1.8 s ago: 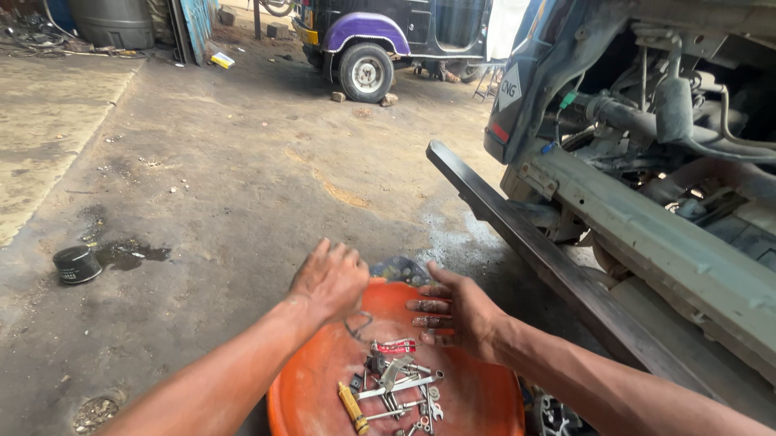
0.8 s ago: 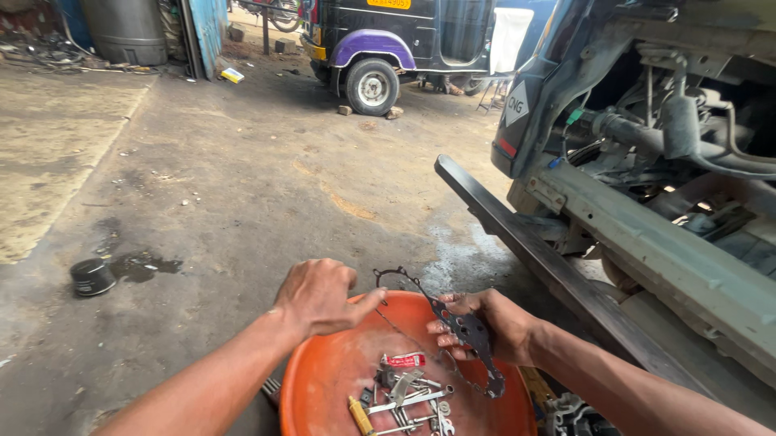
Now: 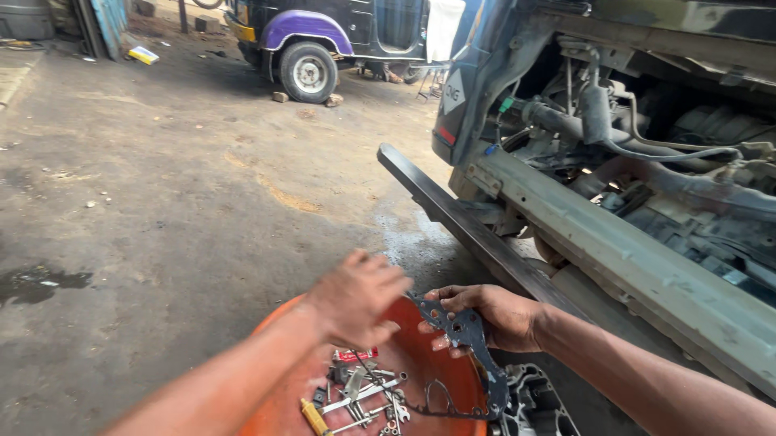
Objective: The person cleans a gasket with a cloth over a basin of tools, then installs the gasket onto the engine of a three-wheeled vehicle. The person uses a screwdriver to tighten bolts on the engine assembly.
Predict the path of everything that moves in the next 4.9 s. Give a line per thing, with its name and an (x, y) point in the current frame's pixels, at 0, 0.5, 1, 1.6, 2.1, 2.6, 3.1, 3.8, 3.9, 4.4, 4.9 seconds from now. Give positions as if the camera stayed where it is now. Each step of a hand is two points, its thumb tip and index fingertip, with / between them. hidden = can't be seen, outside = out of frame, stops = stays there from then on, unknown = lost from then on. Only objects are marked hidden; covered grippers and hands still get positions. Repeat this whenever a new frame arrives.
dark engine gasket: (451, 329) (444, 328) (438, 308) (433, 313) (418, 303) (402, 295) (399, 293) (415, 330) (415, 330) (442, 319) (538, 268)
left hand: (391, 328)/(399, 283) (406, 303)/(407, 296) (399, 304)/(394, 301) (390, 304)/(387, 302) (374, 292)/(370, 291) (356, 287)/(353, 287) (349, 287)/(347, 287) (367, 303)/(377, 298) (369, 302)/(378, 298) (354, 265)/(379, 246) (449, 198)/(439, 193)
right hand: (447, 300)/(428, 299) (436, 298)/(420, 297) (440, 328)/(434, 303) (447, 340)/(416, 304) (458, 338)/(437, 323) (457, 335)/(440, 315) (481, 343)/(444, 308) (412, 299)/(409, 338) (422, 286)/(404, 336) (445, 284)/(427, 325) (557, 230)/(519, 276)

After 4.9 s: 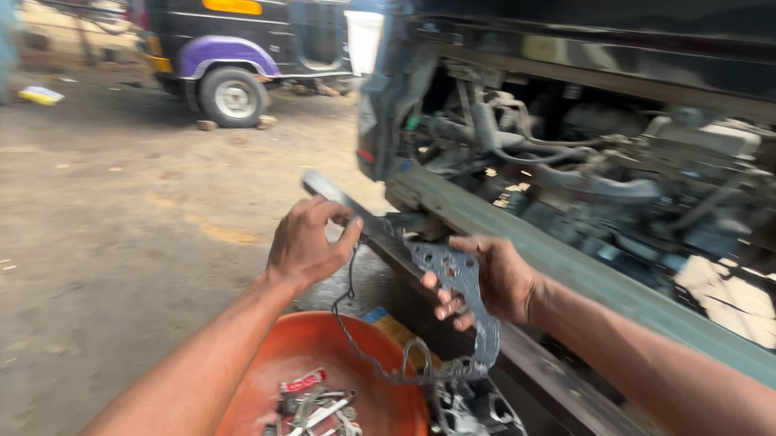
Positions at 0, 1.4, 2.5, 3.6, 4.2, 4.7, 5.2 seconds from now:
dark engine gasket: (443, 272) outside (675, 295) (649, 291) (637, 285) (643, 283) (646, 281)
left hand: (357, 224)/(350, 220) (725, 270)/(679, 259) (646, 242)/(629, 244) (633, 258)/(610, 249) (628, 261)/(606, 250) stops
right hand: (454, 236)/(429, 282) outside (688, 283)/(677, 292) (652, 272)/(648, 283) (648, 279)/(642, 280) (650, 279)/(642, 277) (646, 274)/(643, 279)

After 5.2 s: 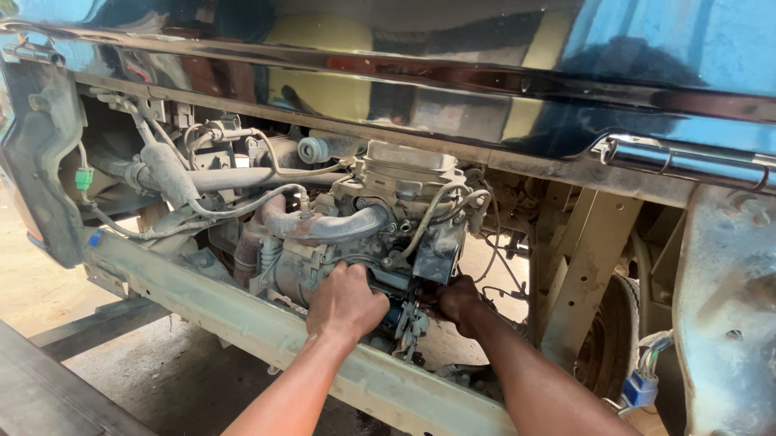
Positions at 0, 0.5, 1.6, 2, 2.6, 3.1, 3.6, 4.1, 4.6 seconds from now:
left hand: (370, 299)/(359, 285) (368, 298)/(355, 272) (367, 286)/(353, 267) (365, 283)/(355, 264) (361, 277)/(351, 270) (364, 278)/(354, 277) stops
right hand: (421, 289)/(422, 295) (437, 289)/(430, 297) (458, 294)/(462, 300) (464, 280)/(455, 287) (474, 267)/(454, 283) (471, 267)/(458, 284) (460, 266)/(441, 274) (460, 268)/(442, 273) (460, 257)/(440, 273)

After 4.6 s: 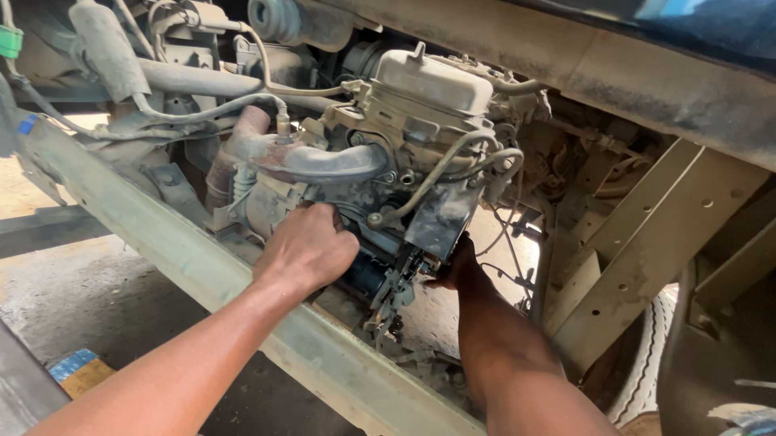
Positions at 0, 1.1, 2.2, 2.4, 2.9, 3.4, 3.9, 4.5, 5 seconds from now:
right hand: (462, 230)/(436, 243) (469, 231)/(443, 258) (451, 253)/(424, 291) (449, 261)/(404, 308) (444, 254)/(417, 301) (504, 212)/(473, 221) (504, 195)/(467, 203) (516, 202)/(472, 222) (454, 255)/(458, 272)

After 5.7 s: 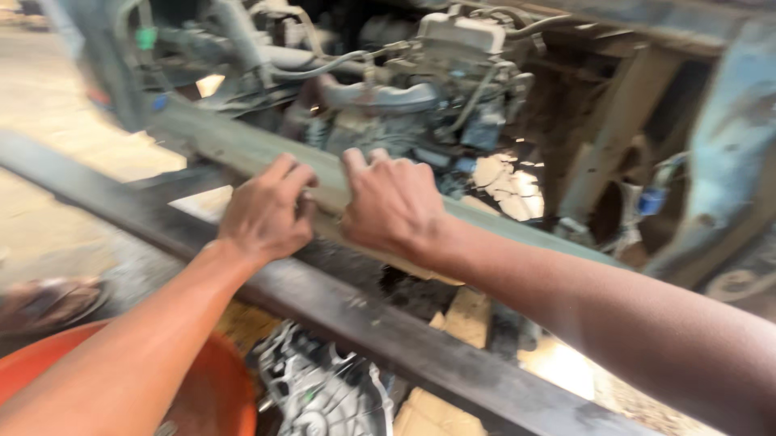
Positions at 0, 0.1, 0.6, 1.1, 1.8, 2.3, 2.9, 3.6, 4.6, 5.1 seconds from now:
yellow-handled tool: hidden hidden outside outside outside (79, 253) (482, 164) (470, 216) (446, 205) (449, 217)
left hand: (307, 200)/(310, 187) (247, 222)/(249, 208) (105, 400)/(104, 382) outside outside (102, 250)/(113, 240) (409, 189)/(405, 169) (429, 172)/(415, 171) (424, 178)/(418, 181) (425, 178)/(419, 180)
right hand: (353, 210)/(360, 171) (301, 252)/(292, 215) (163, 420)/(158, 410) (187, 435)/(185, 424) (196, 425)/(194, 407) (127, 266)/(150, 223) (486, 167)/(486, 174) (470, 225)/(477, 207) (457, 230)/(460, 224) (442, 231)/(443, 230)

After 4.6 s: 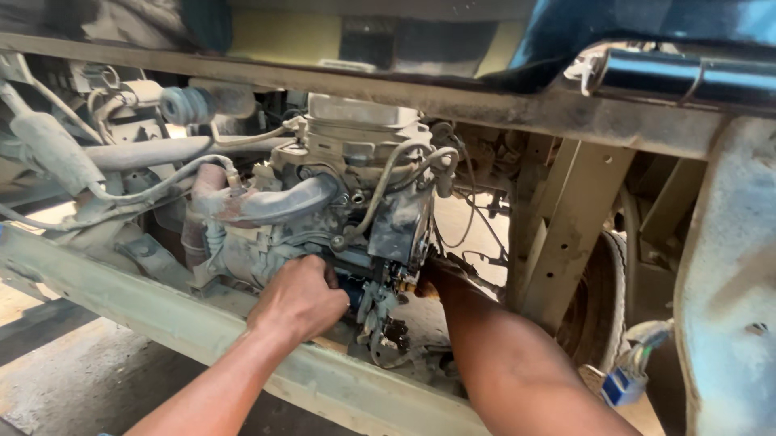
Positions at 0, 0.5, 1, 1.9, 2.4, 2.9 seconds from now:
yellow-handled tool: (409, 287) (413, 304) stops
right hand: (432, 310)/(438, 299) (413, 315)/(417, 309) (410, 315)/(412, 311) (420, 308)/(416, 304) (441, 272)/(441, 272) (407, 402)/(430, 352)

